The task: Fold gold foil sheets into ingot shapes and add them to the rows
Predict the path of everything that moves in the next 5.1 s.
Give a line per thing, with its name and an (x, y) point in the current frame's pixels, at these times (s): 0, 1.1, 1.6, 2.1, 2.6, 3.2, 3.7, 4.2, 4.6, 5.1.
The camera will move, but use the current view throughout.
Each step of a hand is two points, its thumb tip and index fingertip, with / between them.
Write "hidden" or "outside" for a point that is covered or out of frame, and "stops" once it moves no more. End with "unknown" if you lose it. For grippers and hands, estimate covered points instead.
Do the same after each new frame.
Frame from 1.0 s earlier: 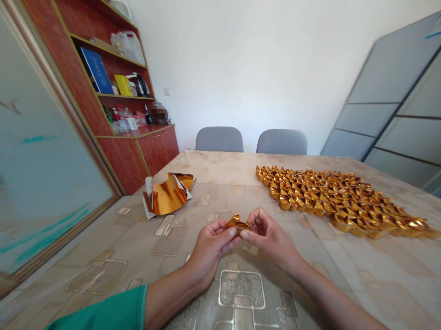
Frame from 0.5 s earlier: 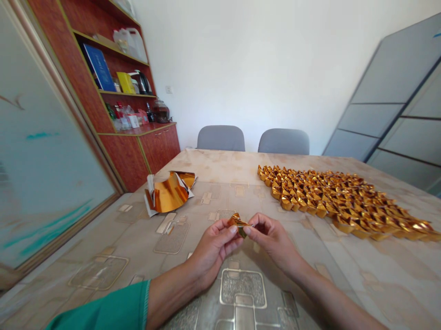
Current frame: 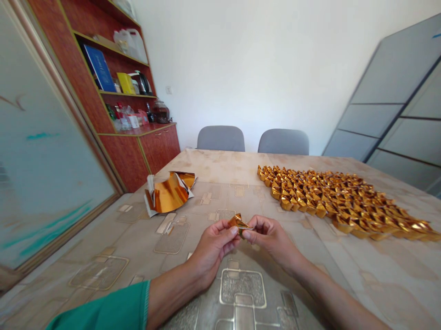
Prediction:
folded gold foil ingot: (238, 224) (242, 231) (242, 235) (243, 235) (240, 230) (240, 225) (242, 217) (237, 219) (238, 222) (238, 224)
left hand: (241, 228)/(235, 228) (244, 231)/(240, 233) (243, 226)/(242, 235) (245, 233)/(240, 234) (244, 236)/(236, 230) (242, 229)/(236, 226) (238, 222)/(234, 221) (235, 221)/(231, 223) stops
right hand: (243, 231)/(249, 237) (243, 229)/(248, 239) (243, 232)/(250, 243) (242, 232)/(250, 243) (241, 235)/(245, 238) (246, 230)/(253, 236) (251, 220)/(253, 233) (248, 225)/(247, 234) (248, 229)/(249, 238) (244, 229)/(248, 242)

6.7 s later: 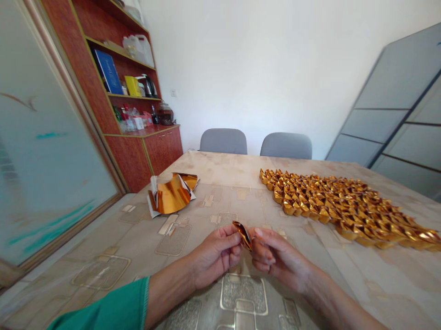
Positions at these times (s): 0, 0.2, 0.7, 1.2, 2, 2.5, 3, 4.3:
folded gold foil ingot: (243, 236) (248, 241) (251, 243) (247, 245) (248, 248) (241, 242) stops
left hand: (244, 237)/(243, 236) (246, 240)/(247, 235) (245, 241)/(247, 231) (243, 239)/(244, 231) (247, 241)/(243, 233) (244, 235)/(241, 234) (243, 233)/(244, 230) (243, 241)/(244, 227)
right hand: (256, 231)/(264, 249) (256, 233)/(268, 254) (257, 236)/(264, 248) (253, 237)/(257, 246) (252, 238)/(263, 250) (250, 241)/(261, 254) (252, 239)/(258, 248) (254, 233)/(254, 237)

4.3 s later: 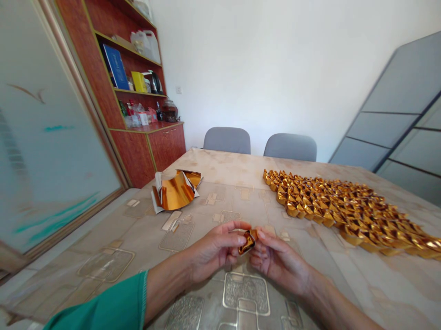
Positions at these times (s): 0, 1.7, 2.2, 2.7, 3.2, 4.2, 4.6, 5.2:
folded gold foil ingot: (247, 242) (253, 242) (249, 247) (248, 246) (245, 248) (245, 240) (243, 243) (247, 233)
left hand: (247, 240)/(248, 227) (247, 245)/(253, 233) (246, 239)/(252, 231) (247, 240)/(249, 231) (249, 239)/(248, 237) (245, 235)/(250, 233) (243, 244)/(248, 237) (244, 236)/(244, 225)
right hand: (259, 233)/(257, 237) (261, 239)/(250, 242) (257, 243)/(253, 259) (257, 241)/(253, 249) (254, 243)/(251, 251) (255, 237)/(248, 241) (253, 238)/(244, 240) (257, 229)/(254, 241)

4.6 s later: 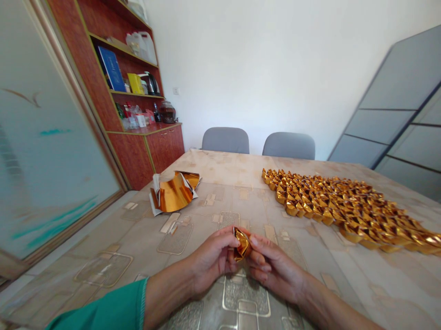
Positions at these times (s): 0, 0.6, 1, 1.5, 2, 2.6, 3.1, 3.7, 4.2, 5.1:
folded gold foil ingot: (241, 244) (246, 234) (245, 233) (253, 236) (322, 225) (343, 232) stops
gold foil sheet with white back: (175, 193) (175, 193) (175, 193) (175, 193) (175, 193) (175, 193) (175, 193) (172, 186) (180, 190) (237, 225)
left hand: (242, 245)/(247, 237) (243, 237)/(243, 226) (243, 237)/(238, 226) (247, 237)/(244, 229) (237, 229)/(237, 221) (238, 234)/(241, 229) (208, 202)/(215, 201) (190, 201)/(186, 195) (176, 194)/(176, 198) (232, 226)/(228, 211)
right hand: (252, 238)/(242, 241) (256, 229)/(253, 241) (245, 251)/(247, 227) (250, 244)/(245, 236) (321, 229)/(318, 226) (342, 232)/(343, 234) (313, 218)/(314, 222) (264, 229)/(263, 236) (265, 226)/(265, 233) (264, 237)/(260, 207)

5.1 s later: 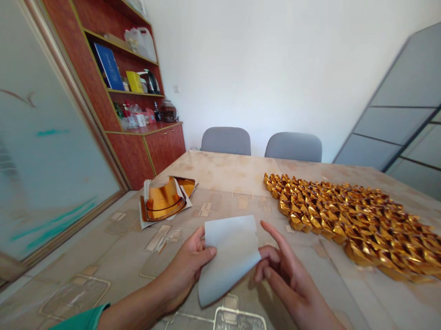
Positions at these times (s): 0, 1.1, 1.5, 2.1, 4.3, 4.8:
gold foil sheet with white back: (229, 255) (250, 290) (267, 316) (253, 288) (246, 275) (246, 272)
left hand: (225, 250)/(224, 227) (213, 269)/(243, 260) outside/(269, 295) (235, 314)/(234, 311) (236, 316)/(251, 302) (232, 328)/(250, 299)
right hand: (264, 266)/(260, 226) (274, 293)/(264, 298) (272, 278)/(266, 281) (279, 314)/(276, 322) (265, 260)/(270, 276) (257, 290)/(248, 292)

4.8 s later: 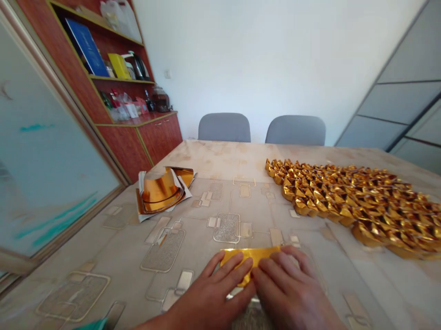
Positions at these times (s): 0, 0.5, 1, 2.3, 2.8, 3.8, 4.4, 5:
gold foil sheet with white back: (252, 260) (257, 270) (253, 269) (239, 236) (254, 265) stops
left hand: (240, 313)/(257, 285) outside/(265, 293) (210, 326)/(229, 294) (221, 237)/(226, 235) (230, 251)/(237, 254) (241, 276)/(242, 278) (230, 273)/(230, 273) (229, 269)/(226, 270)
right hand: (264, 278)/(255, 279) (280, 323)/(271, 288) (281, 308)/(271, 292) (299, 232)/(294, 227) (281, 258)/(276, 278) (272, 285)/(266, 279) (259, 286)/(262, 296) (254, 276)/(260, 291)

